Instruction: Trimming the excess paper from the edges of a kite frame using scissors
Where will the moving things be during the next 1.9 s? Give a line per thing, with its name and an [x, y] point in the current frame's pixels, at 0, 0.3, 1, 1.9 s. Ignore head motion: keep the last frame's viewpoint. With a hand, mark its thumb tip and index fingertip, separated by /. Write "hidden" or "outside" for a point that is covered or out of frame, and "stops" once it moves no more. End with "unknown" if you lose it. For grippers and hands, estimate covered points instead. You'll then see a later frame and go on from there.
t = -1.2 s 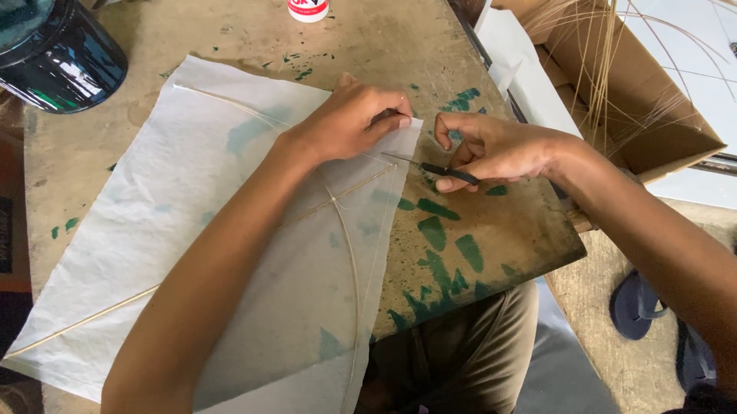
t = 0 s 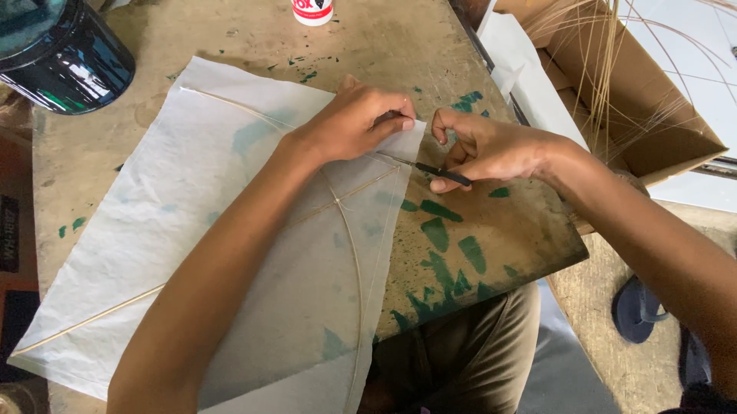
black-handled scissors: [431, 170] [431, 170] [433, 168] [410, 161]
right hand: [433, 190]/[444, 151] [436, 191]/[445, 152] [429, 187]/[439, 155] [409, 186]/[414, 138]

